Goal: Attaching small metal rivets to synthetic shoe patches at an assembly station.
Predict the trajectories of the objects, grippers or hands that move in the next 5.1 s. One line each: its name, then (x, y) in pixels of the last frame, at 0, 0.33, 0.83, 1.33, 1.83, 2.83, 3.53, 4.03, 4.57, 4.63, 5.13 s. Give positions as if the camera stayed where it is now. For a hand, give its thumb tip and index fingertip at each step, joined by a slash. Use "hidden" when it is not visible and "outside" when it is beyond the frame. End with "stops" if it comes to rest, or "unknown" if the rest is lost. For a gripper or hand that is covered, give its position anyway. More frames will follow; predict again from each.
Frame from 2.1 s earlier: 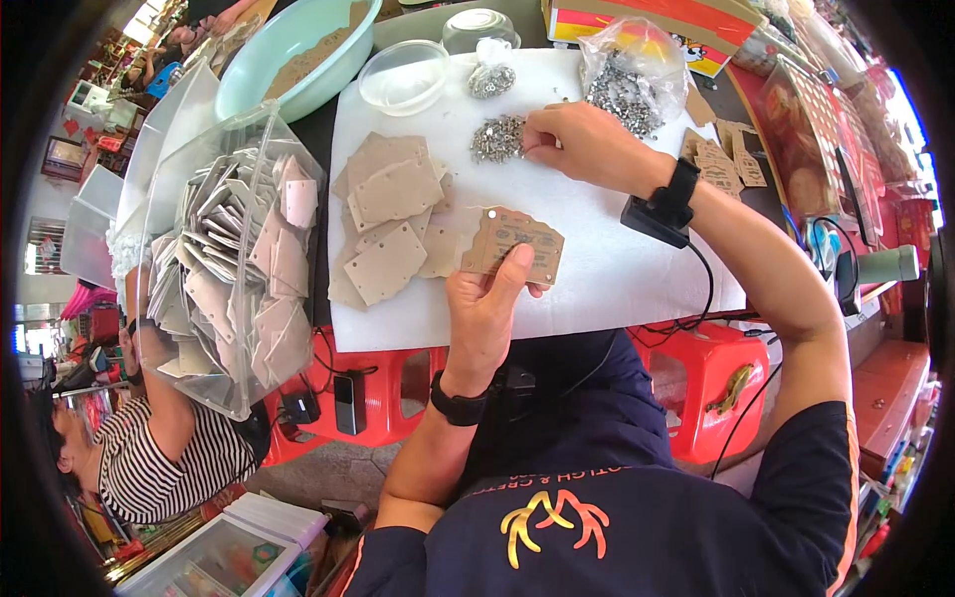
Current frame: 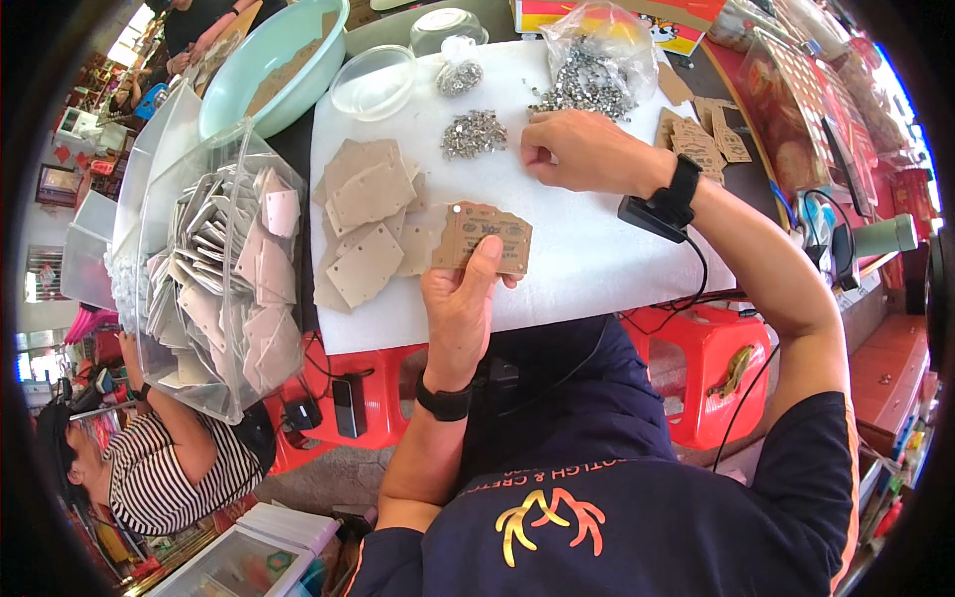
brown printed patch with grey backing: (483, 240) (482, 237) (483, 235) (507, 238) (529, 253) (519, 237) (544, 233) (541, 234) (528, 231) (526, 231) (514, 236)
left hand: (488, 244)/(492, 222) (486, 240)/(490, 216) (491, 241)/(494, 217) (520, 245)/(519, 214) (546, 264)/(545, 237) (528, 246)/(539, 219) (559, 244)/(566, 224) (556, 249)/(563, 226) (545, 242)/(546, 217) (544, 240)/(542, 210) (525, 238)/(523, 210)
right hand: (540, 159)/(546, 157) (533, 157)/(539, 156) (542, 149)/(549, 145) (541, 214)/(538, 223) (562, 226)/(557, 241) (562, 220)/(538, 228) (583, 213)/(570, 231) (586, 226)/(571, 232) (574, 230)/(561, 230) (570, 228)/(559, 228) (561, 234)/(561, 241)

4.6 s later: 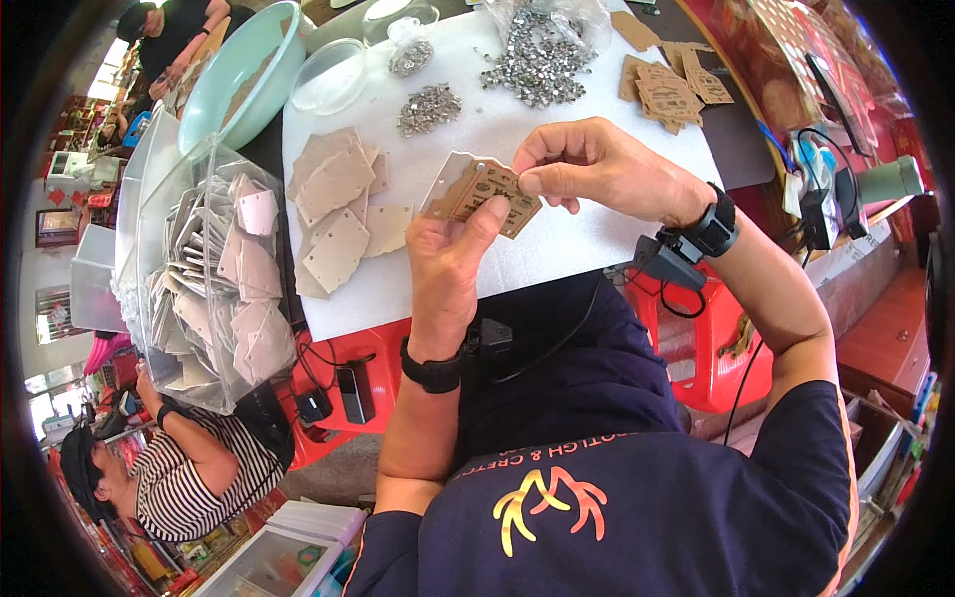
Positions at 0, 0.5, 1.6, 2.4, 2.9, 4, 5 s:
brown printed patch with grey backing: (482, 196) (471, 203) (457, 211) (446, 204) (458, 201) (459, 202) (486, 208)
left hand: (500, 202)/(497, 173) (480, 203)/(476, 175) (463, 205)/(461, 180) (455, 199)/(452, 178) (471, 193)/(469, 173) (479, 191)/(474, 172) (500, 208)/(501, 180)
right hand: (527, 186)/(519, 189) (519, 194)/(526, 202) (493, 99)/(496, 97) (492, 169)/(499, 168) (498, 183)/(499, 180) (501, 183)/(500, 172) (524, 200)/(521, 190)

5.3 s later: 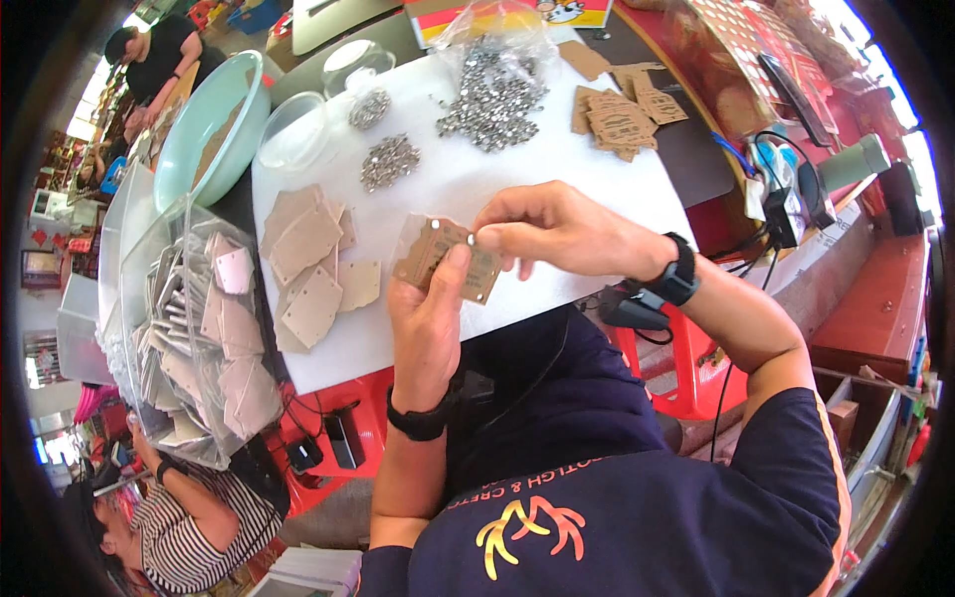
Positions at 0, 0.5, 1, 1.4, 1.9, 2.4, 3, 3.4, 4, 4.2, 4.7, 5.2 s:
brown printed patch with grey backing: (446, 258) (422, 252) (396, 267) (402, 270) (406, 269) (407, 270) (404, 268) (403, 268) (398, 268) (389, 268) (385, 258) (394, 243)
small silver rivet cap: (470, 239) (440, 225) (404, 240) (416, 246) (420, 247) (422, 246) (419, 243) (415, 243) (408, 241) (399, 241) (394, 230) (403, 215)
left hand: (454, 250)/(456, 227) (427, 243)/(429, 220) (423, 269)/(419, 246) (431, 275)/(432, 258) (434, 276)/(434, 258) (435, 274)/(426, 243) (434, 273)/(425, 246) (431, 271)/(429, 251) (422, 268)/(422, 252) (418, 269)/(415, 248) (407, 260)/(399, 236) (418, 248)/(414, 223)
right hand: (488, 243)/(482, 250) (482, 238)/(483, 257) (454, 197)/(460, 200) (437, 137)/(441, 133) (425, 145)/(433, 139) (436, 134)/(437, 128) (463, 153)/(470, 151) (477, 179)/(476, 172) (473, 176)/(473, 172) (474, 175)/(473, 171) (470, 172)/(477, 166) (450, 236)/(452, 247)

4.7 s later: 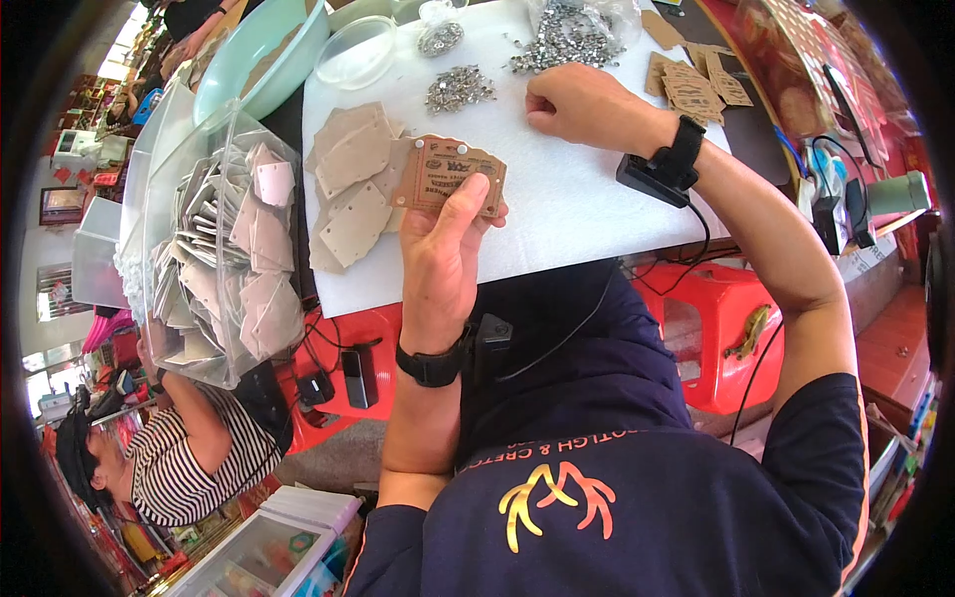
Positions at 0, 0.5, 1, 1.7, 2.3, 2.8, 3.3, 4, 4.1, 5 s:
brown printed patch with grey backing: (449, 176) (460, 162) (466, 165) (471, 167) (471, 164) (478, 166) (479, 168) (472, 172) stops
small silver rivet cap: (463, 149) (477, 134) (484, 138) (487, 141) (492, 142) (498, 148) (503, 152) (490, 150) (487, 149) (489, 140)
left hand: (473, 181)/(466, 156) (488, 168)/(486, 144) (495, 170)/(499, 151) (498, 176)/(498, 151) (504, 173)/(487, 140) (506, 178)/(501, 153) (508, 182)/(501, 151) (498, 180)/(494, 153) (494, 178)/(493, 154) (504, 168)/(490, 143)
right hand: (538, 113)/(545, 109) (521, 164)/(518, 177) (528, 167)/(521, 181) (532, 155)/(532, 187) (527, 162)/(542, 179) (547, 88)/(556, 90) (513, 66)/(522, 62) (558, 134)/(566, 130) (559, 133)/(568, 129) (533, 173)/(537, 168)

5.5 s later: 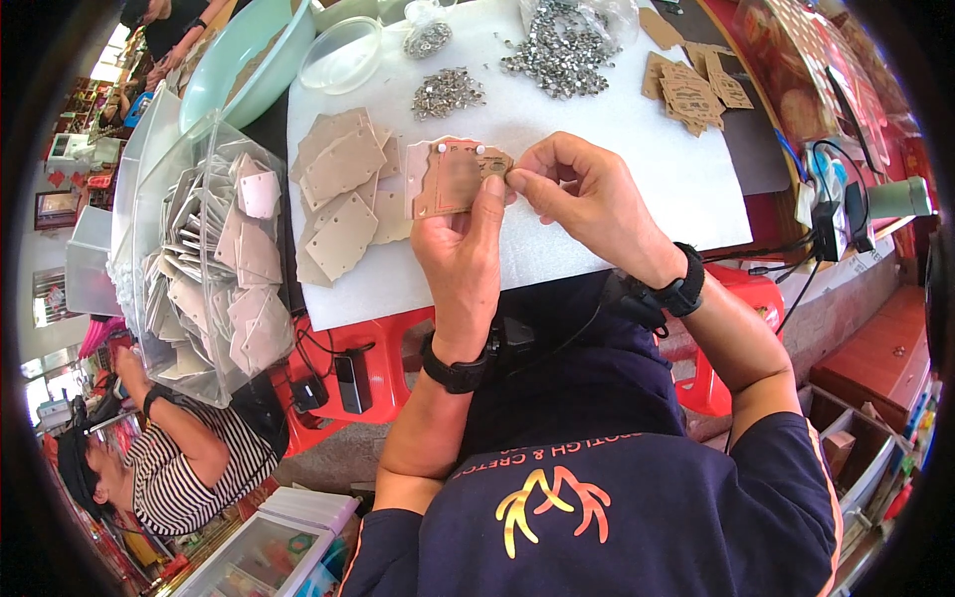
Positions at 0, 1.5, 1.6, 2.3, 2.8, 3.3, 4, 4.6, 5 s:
brown printed patch with grey backing: (460, 178) (653, 179) (722, 170) (739, 158) (737, 159) (748, 162) hidden hidden hidden
left hand: (494, 180)/(476, 146) (500, 200)/(494, 173) (504, 200)/(500, 175) (504, 196)/(506, 178) (502, 197)/(502, 178) (501, 192)/(502, 177) (508, 195)/(511, 181) (511, 202)/(513, 188) (514, 200)/(518, 189)
right hand: (520, 182)/(525, 184) (686, 183)/(678, 182) (756, 171)/(750, 179) (765, 162)/(774, 172) (764, 164)/(771, 171) (763, 178)/(768, 150) unknown

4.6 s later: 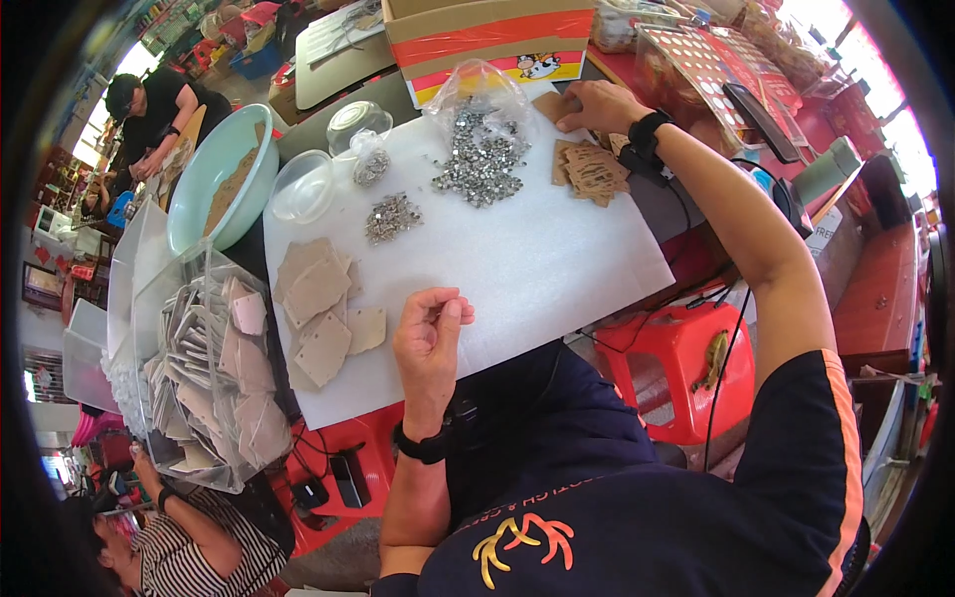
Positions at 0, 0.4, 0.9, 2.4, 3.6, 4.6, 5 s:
brown printed patch: (555, 107) (573, 117) (432, 288) (352, 377) (395, 336) (395, 327) (380, 314)
grey backing piece with holes: (366, 330) (366, 330) (366, 330) (356, 318) (420, 300) (425, 296) (405, 300)
left hand: (455, 304)/(455, 292) (457, 303)/(459, 292) (435, 341)/(424, 307) (336, 392)/(336, 366) (397, 358)/(403, 335) (398, 337)/(384, 303) (394, 307)/(383, 294)
right hand: (565, 125)/(572, 101) (586, 113)/(587, 116) (454, 294)/(452, 300) (377, 299)/(380, 319) (436, 288)/(430, 300) (437, 282)/(435, 291) (435, 305)/(430, 296)

